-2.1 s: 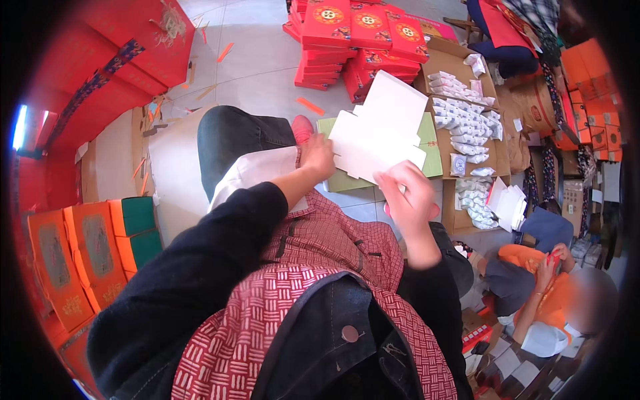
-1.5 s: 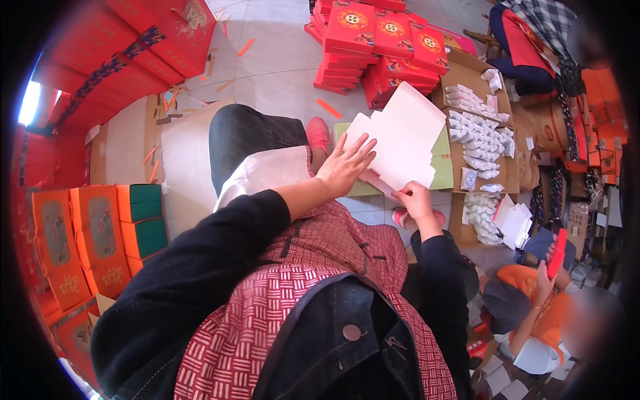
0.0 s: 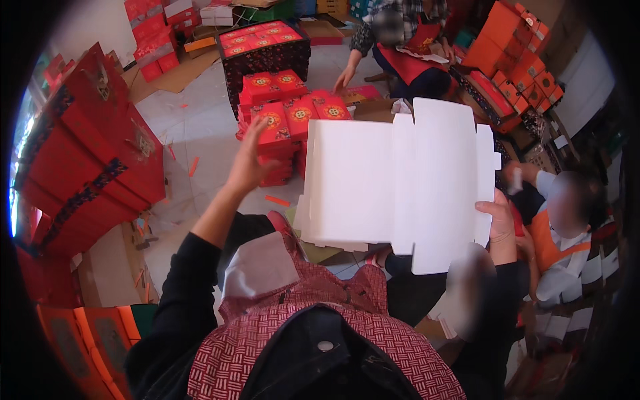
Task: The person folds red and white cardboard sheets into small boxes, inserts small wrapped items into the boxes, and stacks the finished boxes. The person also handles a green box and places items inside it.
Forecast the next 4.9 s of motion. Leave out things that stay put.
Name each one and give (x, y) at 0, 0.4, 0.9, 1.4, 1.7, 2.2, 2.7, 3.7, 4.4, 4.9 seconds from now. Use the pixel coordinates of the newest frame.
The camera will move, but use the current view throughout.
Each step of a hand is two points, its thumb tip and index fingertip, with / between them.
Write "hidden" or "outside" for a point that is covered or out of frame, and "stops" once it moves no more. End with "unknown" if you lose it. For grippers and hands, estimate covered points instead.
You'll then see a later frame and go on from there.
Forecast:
red and white cardboard box (folded from a flat sheet): (400, 185) (427, 216) (396, 277) (390, 278) (390, 279) (388, 280) (383, 282) (384, 281) (378, 280) (377, 281)
left hand: (270, 153)/(269, 122) (392, 214)/(402, 199) (385, 273)/(388, 259) (378, 273)/(379, 263) (374, 270)/(370, 247) (373, 273)/(366, 253) (371, 268)/(367, 257) (372, 254)/(376, 254) (377, 255)/(380, 254) unknown
right hand: (479, 206)/(468, 183) (461, 216)/(450, 205) (418, 251)/(409, 257) (402, 254)/(395, 241) (400, 257)/(392, 245) (400, 255)/(392, 243) (392, 260)/(385, 249) (401, 273)/(386, 252) (401, 280)/(390, 254) (399, 279)/(389, 254)

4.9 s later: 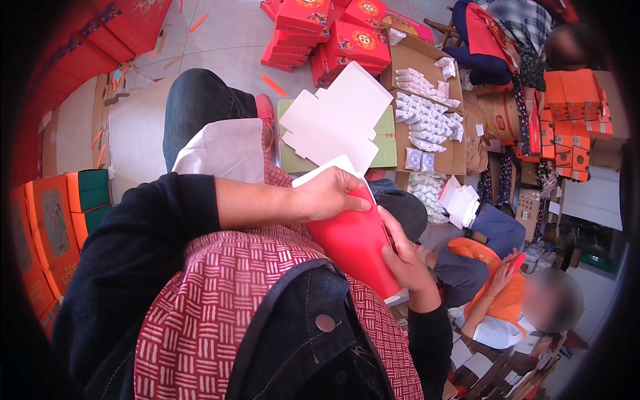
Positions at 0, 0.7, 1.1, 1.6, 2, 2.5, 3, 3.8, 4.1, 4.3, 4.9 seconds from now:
red and white cardboard box (folded from a flat sheet): (354, 236) (353, 237) (352, 236) (350, 235) (348, 233) (347, 231) (347, 232) (393, 212) (414, 196) (408, 194) (407, 194)
right hand: (380, 248)/(379, 211) (381, 246)/(379, 209) (376, 248)/(378, 209) (375, 248)/(377, 208) (372, 248)/(374, 206) (369, 246)/(373, 204) (363, 248)/(368, 205) (402, 252)/(429, 216) (411, 234)/(426, 219) (419, 239)/(427, 221) (407, 235)/(423, 221)

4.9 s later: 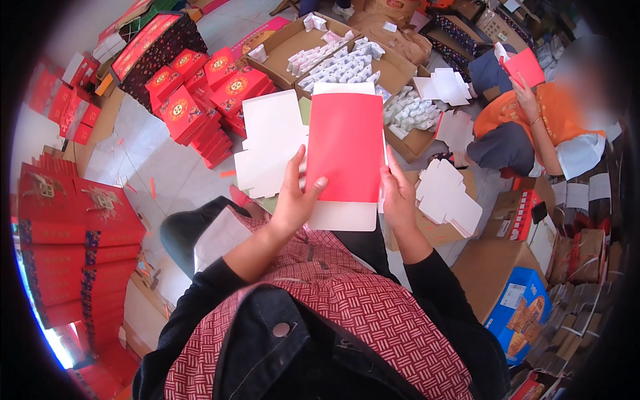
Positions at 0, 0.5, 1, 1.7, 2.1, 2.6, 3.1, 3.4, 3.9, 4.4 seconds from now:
red and white cardboard box (folded from a flat sheet): (345, 148) (350, 142) (347, 142) (346, 141) (346, 143) (345, 142) (346, 143) (366, 153) (353, 179) (357, 181)
left hand: (326, 182)/(305, 149) (366, 205)/(364, 207) (355, 185)/(364, 191) (354, 185)/(364, 193) (356, 188)/(365, 195) (357, 188)/(366, 199) (357, 189)/(367, 202) (327, 180)/(317, 153) (329, 145)/(320, 114) (330, 129)/(337, 120)
right hand: (387, 172)/(389, 148) (384, 174)/(392, 150) (386, 174)/(391, 151) (386, 174)/(389, 151) (386, 190)/(388, 167) (383, 194)/(385, 169) (378, 179)/(391, 150) (373, 188)/(395, 148) (402, 146)/(395, 127) (398, 138)/(388, 128)

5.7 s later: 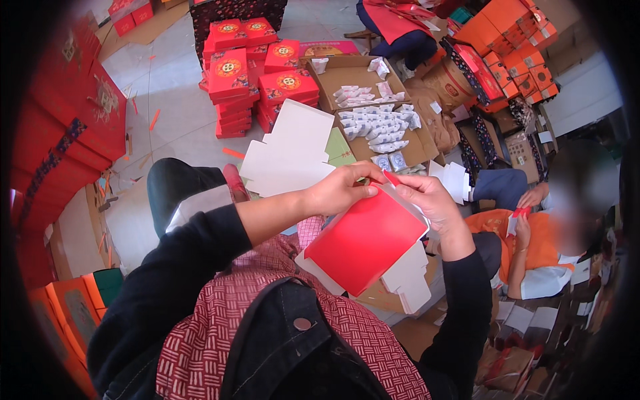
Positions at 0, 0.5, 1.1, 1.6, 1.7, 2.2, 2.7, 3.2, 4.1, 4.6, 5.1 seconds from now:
red and white cardboard box (folded from a flat sheet): (365, 237) (362, 237) (365, 236) (359, 236) (358, 236) (360, 238) (358, 236) (347, 230) (331, 195) (293, 200) (280, 170)
left hand: (375, 191)/(385, 182) (373, 192)/(385, 174) (367, 188)/(374, 183) (363, 187)/(369, 183) (362, 185)/(367, 183) (365, 187)/(368, 185) (360, 186)/(367, 183) (369, 193)/(371, 180) (344, 148)/(360, 135) (263, 158)/(269, 144) (249, 154)/(250, 152)
right hand: (398, 186)/(388, 178) (391, 191)/(387, 180) (420, 209)/(412, 197) (411, 206)/(406, 199) (408, 211)/(404, 202) (394, 199)/(390, 196) (400, 197)/(392, 192) (427, 207)/(427, 181) (372, 223)/(380, 189) (411, 193)/(408, 177) (362, 157)/(365, 154)

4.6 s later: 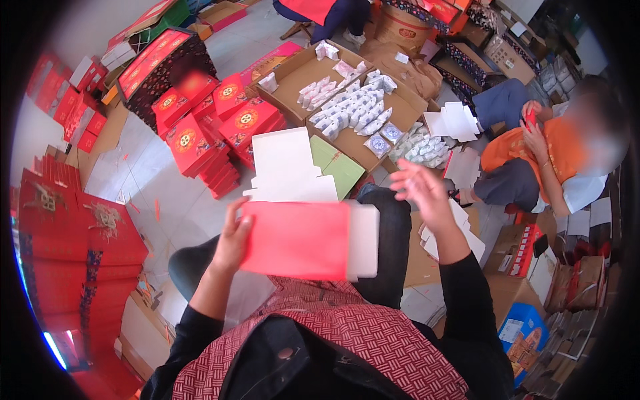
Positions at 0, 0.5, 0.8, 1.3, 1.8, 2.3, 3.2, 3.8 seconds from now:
red and white cardboard box (folded from a flat sheet): (298, 240) (282, 207) (261, 169) (262, 156) (294, 131) (435, 274) (407, 261) (417, 264)
small pink and white wrapped packet: hidden hidden (311, 90) (311, 80) (347, 93) hidden hidden hidden
left hand: (251, 217)/(251, 200) (244, 209)/(245, 205) (223, 169)/(223, 167) (219, 167)/(217, 163) (236, 160)/(237, 147) (382, 276)/(385, 251) (400, 210)/(411, 209) (416, 219)/(419, 206)
right hand: (408, 180)/(399, 163) (356, 149)/(358, 144) (313, 103)/(311, 101) (318, 73)/(318, 72) (372, 35)/(364, 13) (484, 252)/(514, 215) (457, 221)/(453, 209) (436, 217)/(427, 209)

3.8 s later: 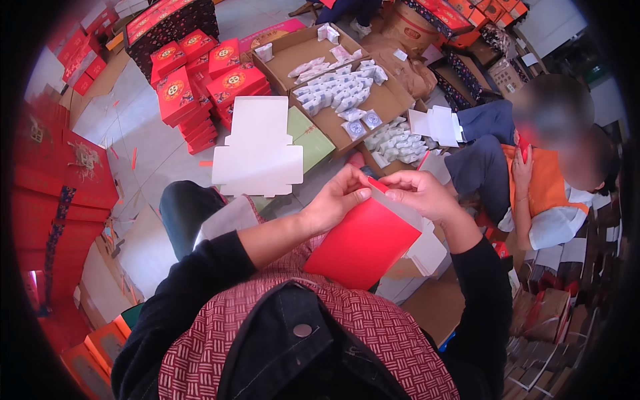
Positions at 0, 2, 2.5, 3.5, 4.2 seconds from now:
red and white cardboard box (folded from a flat sheet): (362, 238) (360, 243) (355, 245) (354, 252) (365, 185)
left hand: (366, 191)/(373, 179) (372, 213)/(373, 179) (361, 209)/(366, 183) (361, 214)/(364, 205) (294, 138)/(315, 151)
right hand: (387, 193)/(381, 185) (399, 215)/(398, 201) (388, 211)/(381, 198) (396, 234)/(401, 226) (345, 163)/(346, 137)

